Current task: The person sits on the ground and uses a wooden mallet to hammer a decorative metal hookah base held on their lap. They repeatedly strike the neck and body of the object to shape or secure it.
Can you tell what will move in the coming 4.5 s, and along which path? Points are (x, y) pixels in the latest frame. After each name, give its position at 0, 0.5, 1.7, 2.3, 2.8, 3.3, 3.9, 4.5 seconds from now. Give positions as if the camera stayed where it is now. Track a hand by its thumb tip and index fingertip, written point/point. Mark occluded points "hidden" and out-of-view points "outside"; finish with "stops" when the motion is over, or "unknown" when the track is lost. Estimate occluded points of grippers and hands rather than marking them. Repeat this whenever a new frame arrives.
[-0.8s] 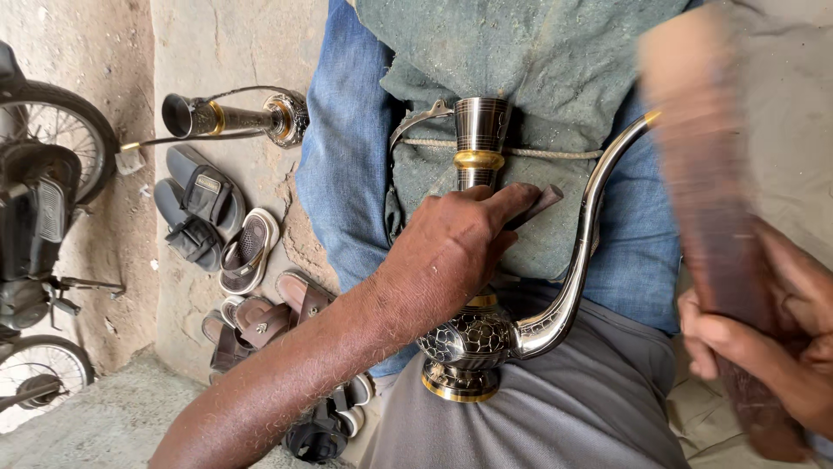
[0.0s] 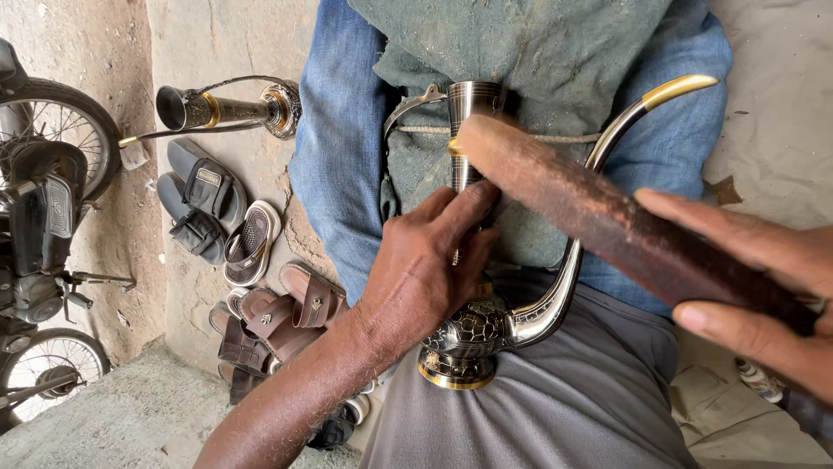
wooden mallet stick: (631, 232) (768, 334) (670, 303) (783, 373) (739, 229) (773, 196) (678, 202) (659, 91)
small metal chisel: (479, 219) (513, 214) (554, 222) (525, 207) (534, 208) (514, 212) (483, 212) (468, 226)
left hand: (485, 237)/(499, 187) (502, 236)/(522, 192) (519, 225)/(535, 225) (510, 218)/(539, 183) (507, 213)/(547, 178) (501, 235)/(529, 184) (485, 238)/(483, 187) (481, 247)/(459, 213)
right hand: (673, 305)/(649, 197) (722, 285)/(724, 245) (649, 374)/(651, 313) (709, 337)/(734, 318) (686, 327)/(720, 297) (693, 301)/(716, 271) (713, 250)/(706, 178) (692, 217)/(652, 147)

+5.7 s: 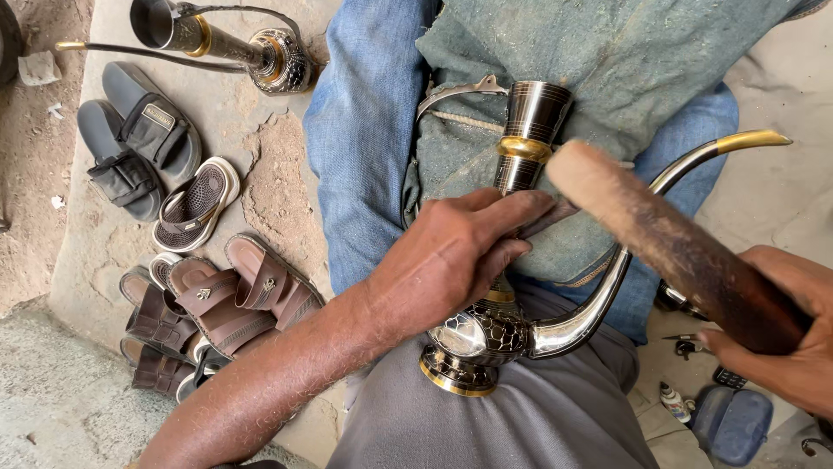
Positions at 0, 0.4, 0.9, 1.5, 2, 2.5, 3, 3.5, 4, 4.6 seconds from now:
wooden mallet stick: (683, 254) (738, 297) (767, 378) outside (794, 75) (699, 106) outside outside (779, 29) (825, 69)
small metal chisel: (544, 219) (565, 250) (540, 202) (538, 219) (520, 204) (499, 205) (515, 201) (512, 199) (505, 201) (502, 226)
left hand: (534, 247)/(554, 195) (545, 259)/(593, 229) (530, 241)/(558, 192) (519, 248)/(559, 191) (515, 240)/(524, 180) (510, 243)/(498, 188) (511, 236)/(514, 173) (510, 240)/(510, 175) (508, 239)/(504, 185) (513, 257)/(497, 220)
right hand: (696, 327)/(722, 301) (670, 361)/(694, 337) (701, 385)/(699, 356) (810, 289)/(819, 291) outside/(832, 186) (789, 175)/(767, 123) (737, 146)/(705, 90) (749, 134)/(715, 74) (826, 171)/(810, 106) (805, 223)/(799, 158)

